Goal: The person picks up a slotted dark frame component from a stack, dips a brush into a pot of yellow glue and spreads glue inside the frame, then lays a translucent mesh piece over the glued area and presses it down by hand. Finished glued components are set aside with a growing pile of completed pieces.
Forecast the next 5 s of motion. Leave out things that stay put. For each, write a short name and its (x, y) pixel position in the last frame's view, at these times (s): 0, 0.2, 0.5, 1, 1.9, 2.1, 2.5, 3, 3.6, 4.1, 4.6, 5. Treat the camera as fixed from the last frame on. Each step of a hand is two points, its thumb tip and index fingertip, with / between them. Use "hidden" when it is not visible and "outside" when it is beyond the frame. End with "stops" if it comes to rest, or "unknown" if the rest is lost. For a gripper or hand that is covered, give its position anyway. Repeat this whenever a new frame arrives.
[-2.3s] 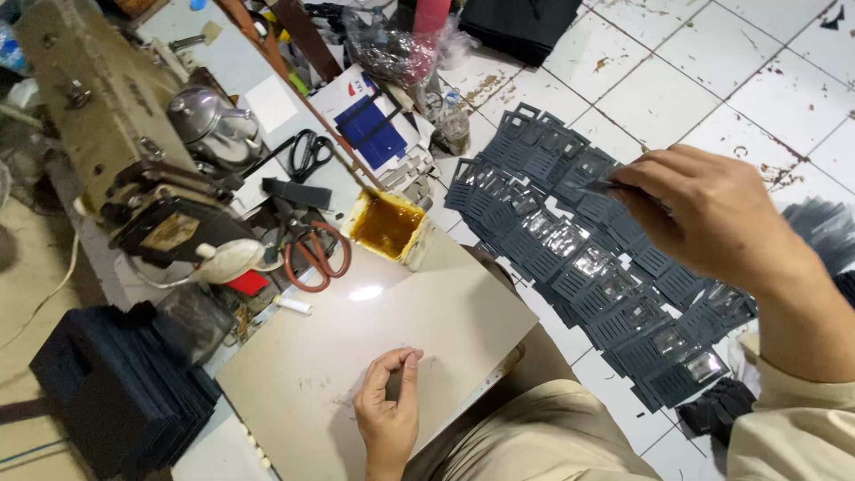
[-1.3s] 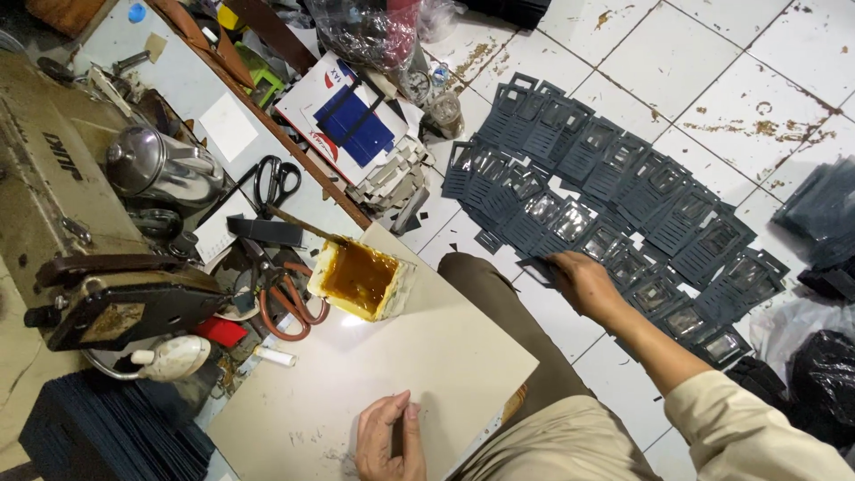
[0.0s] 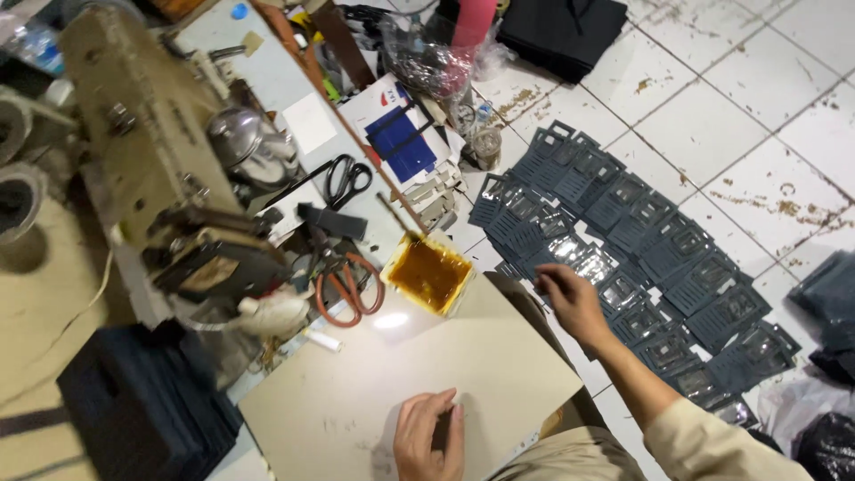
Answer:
dark slotted frame piece: (114, 412) (114, 412) (114, 412) (114, 412) (149, 418) (150, 418) (158, 450) outside (374, 469) (375, 458) (369, 466) (358, 466)
small white glue brush: (322, 339) (322, 339) (322, 339) (322, 339) (351, 329) (350, 315) (365, 324) (436, 255) (435, 267) (450, 262) (480, 233) (380, 397)
left hand: (455, 411)/(449, 395) (455, 409)/(448, 394) (439, 449)/(427, 426) outside (217, 434)/(189, 414) (217, 435)/(188, 417) (177, 446)/(177, 432) outside outside/(313, 477) (384, 469)/(331, 463) (388, 469)/(321, 467) (391, 462)/(341, 461)
right hand: (545, 280)/(537, 271) (560, 294)/(555, 282) (447, 425)/(420, 405) outside/(350, 475) (371, 335)/(354, 328) (365, 341)/(357, 320) (391, 345)/(367, 326) (441, 256)/(433, 232) (432, 270)/(433, 247) (445, 258)/(448, 243) (490, 237)/(464, 209) (396, 385)/(375, 373)

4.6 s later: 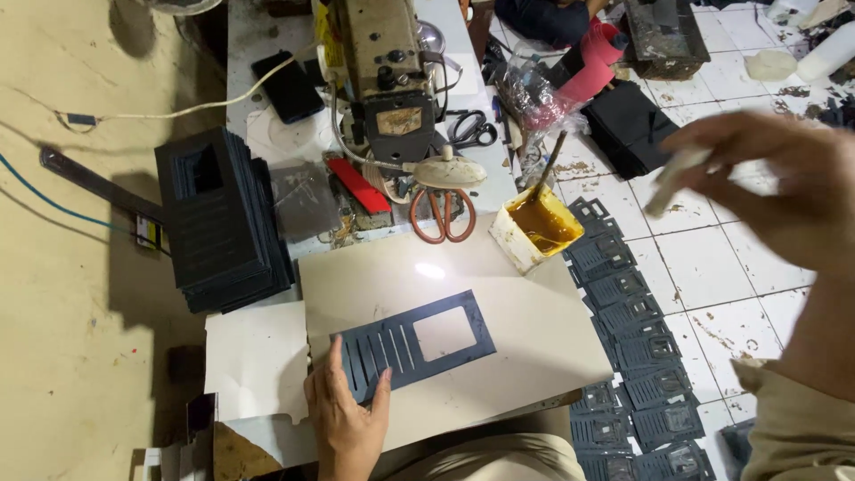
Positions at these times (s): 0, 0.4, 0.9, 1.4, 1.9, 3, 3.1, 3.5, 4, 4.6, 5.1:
dark slotted frame piece: (412, 346) (403, 339) (384, 334) (380, 333) (382, 330) (438, 336) (439, 334) (428, 326) (422, 322) (405, 314) (400, 310)
small white glue brush: (675, 180) (451, 289) (408, 299) (404, 310) (409, 342) (553, 201) (551, 203) (574, 211) (588, 251) (399, 313) (405, 329)
left hand: (386, 374)/(333, 338) (396, 368)/(354, 342) (395, 367)/(355, 339) (394, 365)/(355, 338) (391, 364)/(353, 337) (392, 300)/(362, 254) (390, 304)/(358, 258) (385, 287)/(356, 247) (389, 298)/(357, 254) stops
right hand: (681, 187)/(667, 160) (477, 287)/(468, 266) (429, 300)/(426, 288) (436, 312)/(424, 295) (445, 351)/(425, 336) (552, 200)/(553, 184) (549, 204)/(548, 188) (576, 201)/(570, 183) (605, 245)/(597, 232) (423, 314)/(418, 297) (433, 330)/(421, 313)

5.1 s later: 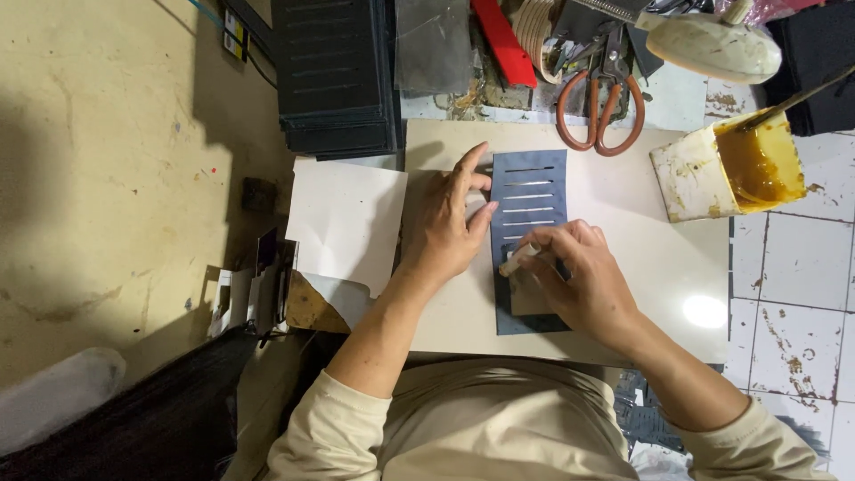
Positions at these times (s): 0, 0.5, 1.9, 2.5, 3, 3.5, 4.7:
dark slotted frame piece: (530, 238) (532, 238) (571, 254) (559, 251) (561, 262) (631, 422) (536, 303)
small white glue brush: (520, 259) (519, 310) (493, 241) (497, 292) (756, 194) (749, 161) (822, 215)
left hand: (494, 208)/(481, 142) (494, 204)/(481, 141) (467, 272)/(458, 232) (470, 271)/(464, 234) (470, 278)/(476, 254) (608, 364)/(658, 358) (485, 235)/(486, 210)
right hand: (530, 265)/(526, 243) (529, 320)/(521, 300) (504, 249)/(493, 231) (512, 302)/(492, 286) (793, 215)/(810, 193) (757, 168)/(763, 141) outside

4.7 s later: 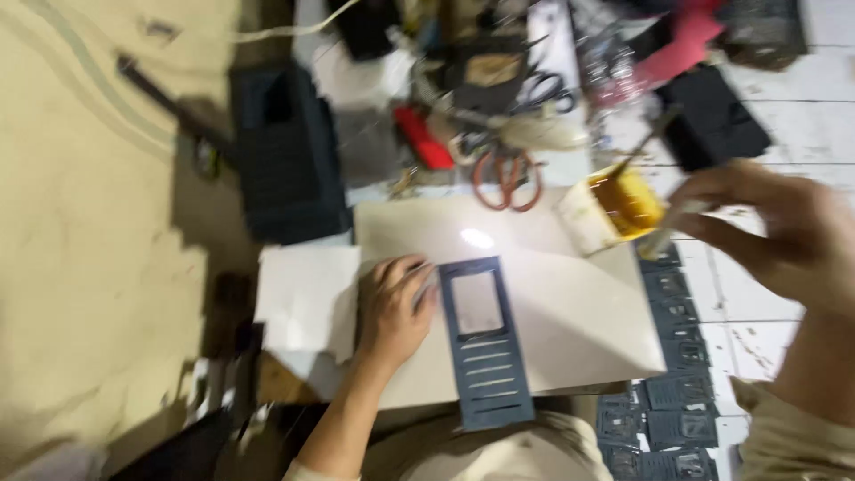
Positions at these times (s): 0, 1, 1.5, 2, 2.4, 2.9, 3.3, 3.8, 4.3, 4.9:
dark slotted frame piece: (484, 342) (482, 337) (481, 334) (484, 336) (483, 340) (488, 336) (460, 341) (456, 300) (459, 308) (459, 308)
small white glue brush: (667, 230) (459, 265) (461, 318) (525, 305) (476, 199) (461, 190) (466, 196) stops
left hand: (431, 289)/(428, 268) (433, 287)/(436, 264) (436, 287)/(434, 264) (439, 288)/(436, 266) (433, 303)/(426, 279) (483, 421)/(470, 430) (425, 371)/(432, 342) (459, 222)/(461, 214) (387, 141)/(378, 125) (380, 148)/(372, 110)
right hand: (686, 225)/(680, 201) (469, 268)/(462, 248) (470, 325)/(456, 307) (539, 319)/(540, 300) (501, 219)/(488, 202) (470, 228)/(456, 198) (504, 234)/(501, 228) (502, 265)/(503, 257) (507, 283)/(497, 267) (522, 278)/(508, 258)

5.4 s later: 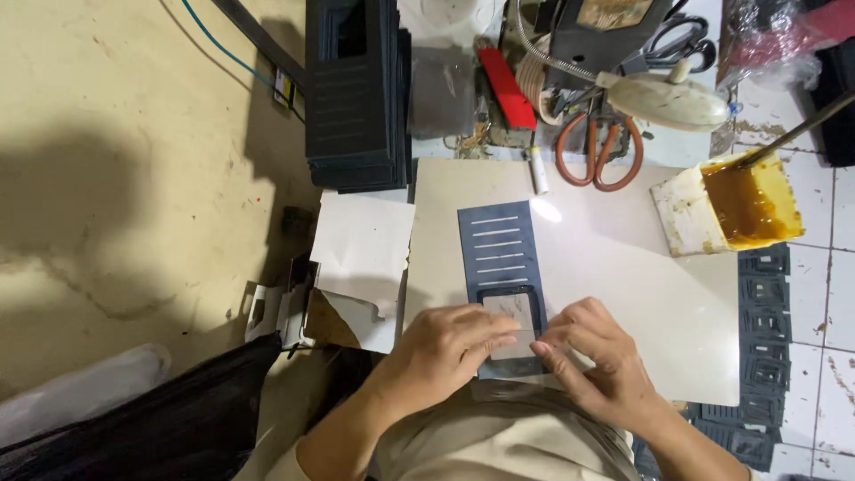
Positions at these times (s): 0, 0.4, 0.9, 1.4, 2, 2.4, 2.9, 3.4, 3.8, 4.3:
translucent mesh piece: (514, 350) (513, 335) (510, 326) stops
left hand: (509, 343)/(515, 325) (486, 338)/(489, 347) (488, 326)/(474, 340) (485, 324)/(473, 338) (486, 324)/(473, 338) (487, 324)/(471, 338) (487, 325)/(472, 338) (487, 327)/(470, 342) (487, 329)/(470, 342) (465, 328)/(457, 322)
right hand: (539, 351)/(542, 346) (548, 327)/(554, 328) (541, 313)/(548, 312) (535, 310)/(544, 311) (534, 308)/(545, 309) (533, 310)/(546, 312) (535, 312)/(547, 314) (534, 310)/(548, 314) (531, 313)/(548, 317) (562, 291)/(576, 268)

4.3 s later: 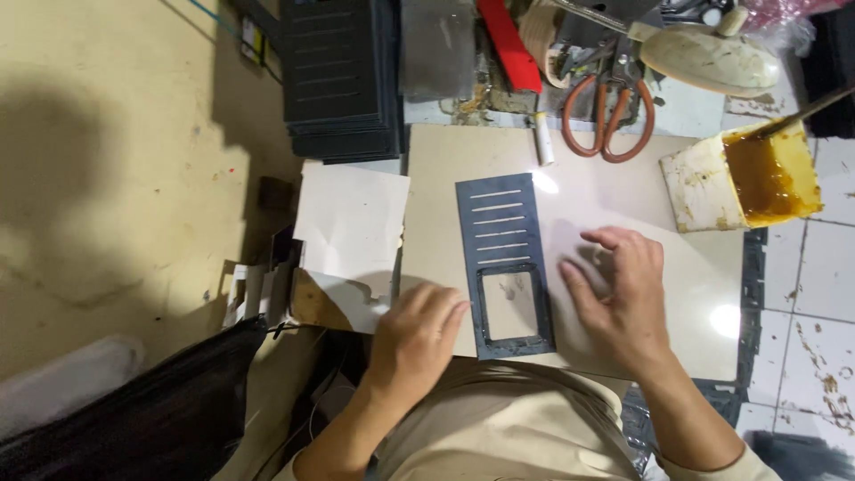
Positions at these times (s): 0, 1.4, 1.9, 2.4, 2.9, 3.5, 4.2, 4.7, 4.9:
dark slotted frame piece: (505, 266) (505, 266) (505, 266) (505, 262) (504, 267) (508, 266) (505, 283) (548, 346) (636, 394)
translucent mesh piece: (510, 306) (515, 302) (507, 297) (513, 312) (512, 317) (513, 309) (505, 318) (547, 360) (630, 396)
left hand: (466, 305)/(458, 299) (527, 344)/(506, 276) (490, 362)/(495, 342) (480, 370)/(486, 343) (489, 344)/(484, 315) (476, 290)/(470, 261) (468, 207)/(452, 179) (455, 244)/(462, 191) (564, 267)/(579, 205)
right hand: (568, 266)/(585, 243) (540, 315)/(565, 234) (530, 336)/(553, 247) (496, 288)/(506, 197) (486, 283)/(505, 195) (527, 270)/(561, 194) (594, 235)/(580, 230) (684, 359)/(712, 362) (799, 437)/(805, 423)

